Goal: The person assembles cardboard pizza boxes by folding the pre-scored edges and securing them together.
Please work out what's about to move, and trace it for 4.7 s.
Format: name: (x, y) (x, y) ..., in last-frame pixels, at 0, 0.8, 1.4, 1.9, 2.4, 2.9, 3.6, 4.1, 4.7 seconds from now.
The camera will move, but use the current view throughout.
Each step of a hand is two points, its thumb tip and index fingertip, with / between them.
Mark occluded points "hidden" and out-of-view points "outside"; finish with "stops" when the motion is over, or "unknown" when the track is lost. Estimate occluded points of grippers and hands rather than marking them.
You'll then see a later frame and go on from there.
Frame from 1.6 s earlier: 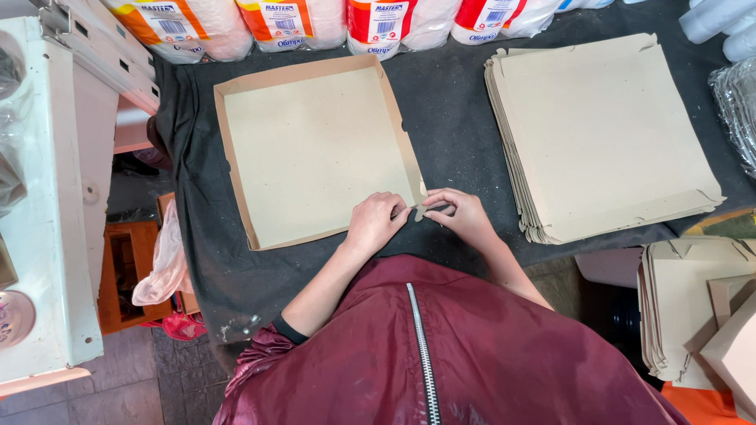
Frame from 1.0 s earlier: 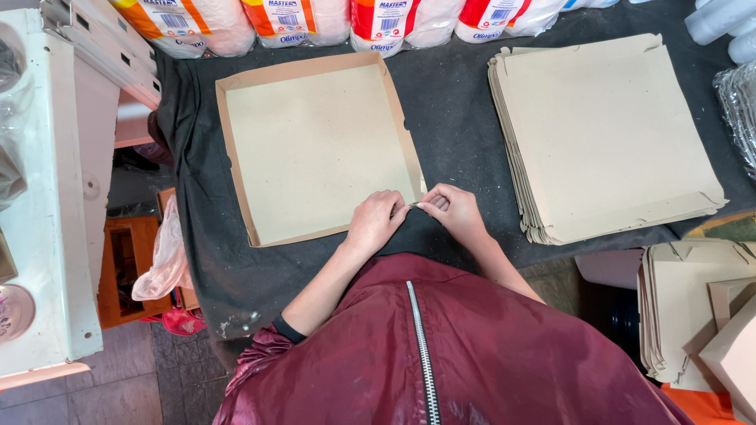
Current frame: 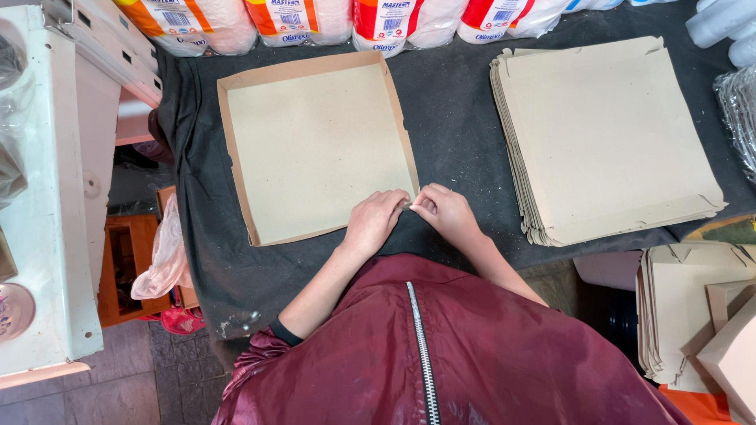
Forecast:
cardboard pizza box tray: (318, 146) (316, 147) (423, 138) (749, 186) outside outside outside (752, 351) (752, 351)
left hand: (399, 211)/(402, 207) (400, 210)/(406, 210) (291, 167)/(308, 159) (356, 166)/(365, 165) (356, 177)/(363, 171) (355, 184)/(361, 176) (356, 189)/(364, 181) (362, 196)/(369, 186) (356, 200)/(365, 188)
right hand: (416, 210)/(420, 208) (411, 196)/(411, 172) (546, 176)/(532, 159) outside outside outside (707, 353)/(692, 358) (573, 180)/(605, 159) (521, 177)/(543, 160)

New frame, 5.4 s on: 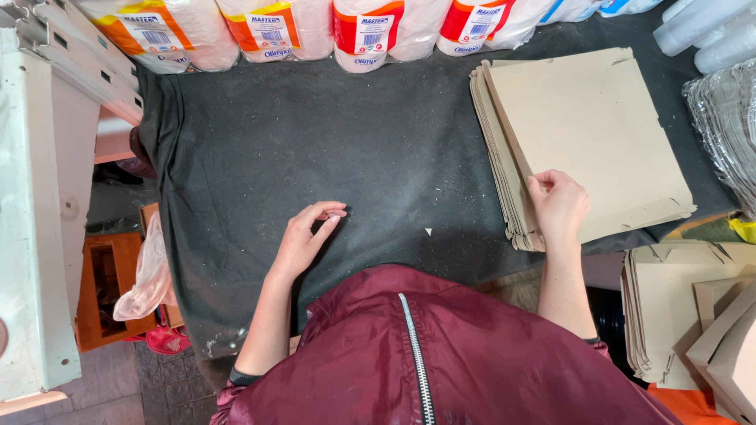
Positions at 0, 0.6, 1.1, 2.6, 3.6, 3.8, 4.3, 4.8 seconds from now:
plain cardboard pizza box blank: (587, 142) (579, 149) (589, 147) (334, 169) (325, 164) stops
left hand: (337, 218)/(345, 206) (348, 219)/(356, 209) (347, 220)/(355, 209) (258, 211)/(254, 190) (362, 259)/(361, 242) (361, 240)/(365, 236) (384, 237)/(385, 234) (395, 229)/(397, 225)
right hand: (530, 180)/(533, 181) (510, 199)/(518, 201) (540, 189)/(540, 188) (394, 242)/(406, 248) (441, 206)/(435, 202) (433, 220)/(433, 205) (435, 221)/(437, 214) (427, 222)/(429, 214)

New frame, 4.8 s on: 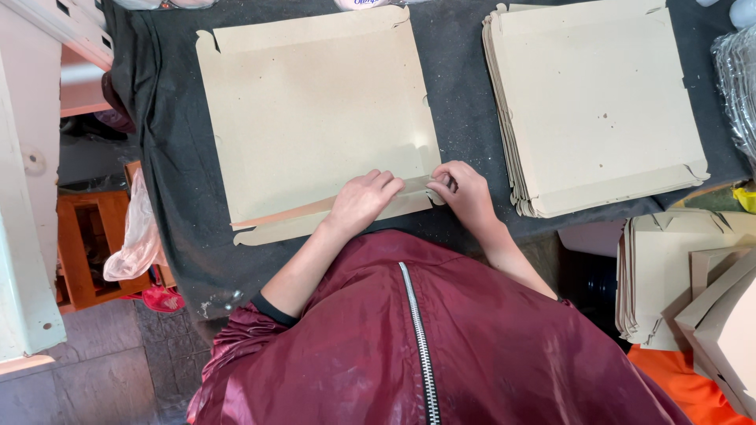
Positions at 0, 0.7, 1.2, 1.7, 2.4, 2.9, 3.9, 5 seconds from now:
plain cardboard pizza box blank: (317, 118) (318, 117) (315, 118) (318, 120) (306, 148) (292, 139) (318, 100) (320, 103)
left hand: (395, 191)/(397, 187) (407, 184)/(407, 184) (408, 185)/(408, 185) (353, 201)/(349, 201) (205, 198)/(200, 195) (246, 202)/(249, 207) (384, 169)/(377, 171) (413, 171)/(407, 172)
right hand: (429, 184)/(431, 176) (429, 185)/(428, 181) (419, 182)/(427, 186) (425, 187)/(426, 176) (451, 171)/(448, 174) (439, 94)/(459, 41) (444, 184)/(430, 158) (427, 164)/(432, 164)

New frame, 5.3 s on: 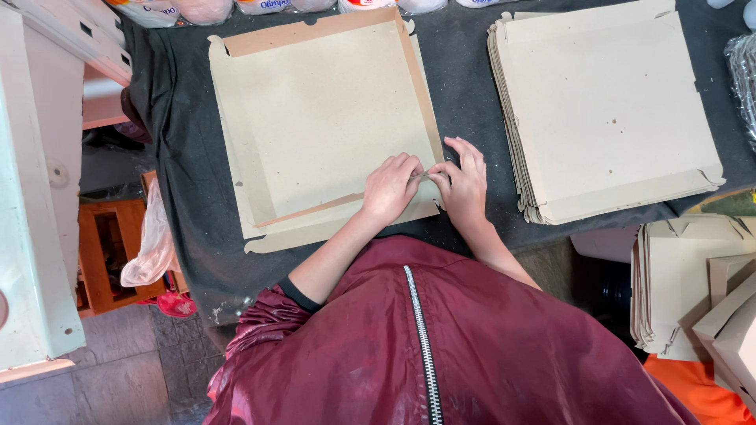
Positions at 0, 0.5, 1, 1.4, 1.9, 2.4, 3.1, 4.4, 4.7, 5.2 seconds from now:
plain cardboard pizza box blank: (328, 114) (330, 115) (340, 119) (325, 164) (257, 145) (319, 122) (319, 118) (319, 120) (319, 120) (329, 117)
left hand: (418, 179)/(416, 176) (416, 178)/(422, 173) (328, 227)/(341, 194) (263, 236)/(266, 230) (270, 228)/(280, 224) (396, 185)/(389, 190) (400, 179)/(392, 187) (415, 180)/(415, 176) (412, 180)/(418, 176) (346, 211)/(351, 207)
right hand: (428, 171)/(433, 174) (432, 176)/(440, 175) (458, 175)/(460, 173) (479, 159)/(483, 157) (408, 88)/(413, 70) (432, 134)/(421, 115) (441, 172)/(443, 169) (429, 174)/(435, 174) (425, 175)/(429, 175) (434, 177)/(439, 175)

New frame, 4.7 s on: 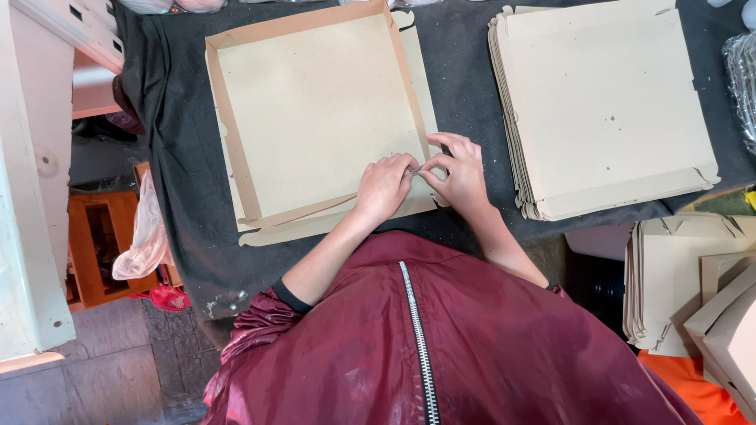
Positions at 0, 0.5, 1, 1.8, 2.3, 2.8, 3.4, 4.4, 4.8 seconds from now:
plain cardboard pizza box blank: (317, 112) (326, 107) (306, 137) (298, 102) (303, 101) (301, 103) (300, 102) (304, 104) (390, 94)
left hand: (410, 175)/(416, 171) (343, 206)/(348, 201) (262, 252)/(267, 249) (398, 179)/(392, 180) (390, 178)/(388, 179) (385, 176)/(386, 177) (388, 175)/(385, 178) (246, 187)/(226, 175) (221, 179)/(212, 161)
right hand: (423, 170)/(428, 170) (432, 172)/(437, 170) (453, 155)/(453, 153) (429, 158)/(428, 118) (416, 183)/(416, 176) (405, 180)/(412, 177) (399, 179)/(404, 178) (397, 158)/(410, 131) (537, 135)/(548, 96)

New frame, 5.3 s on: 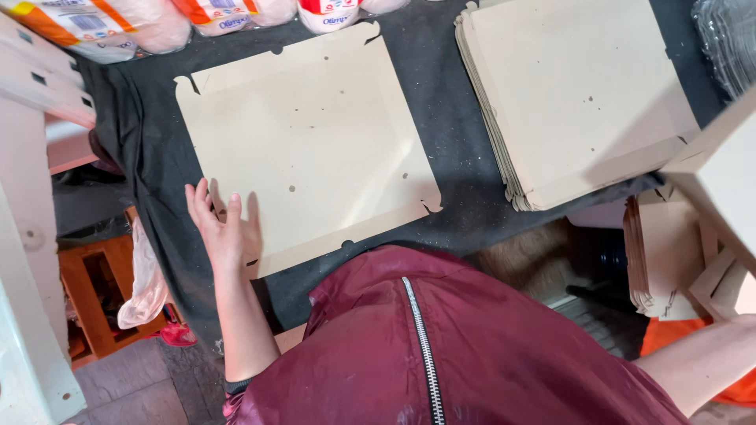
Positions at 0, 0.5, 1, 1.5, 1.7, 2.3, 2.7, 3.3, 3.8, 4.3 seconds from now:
plain cardboard pizza box blank: (620, 255) outside (752, 268) (720, 310) stops
left hand: (238, 201)/(203, 181) (276, 189)/(248, 160) (287, 192)/(261, 165) (375, 239)/(369, 212) (388, 244)/(399, 210) (382, 206)/(377, 209) (398, 198)/(393, 205) (401, 203)/(396, 206) (391, 217)/(393, 206) (271, 261)/(272, 258)

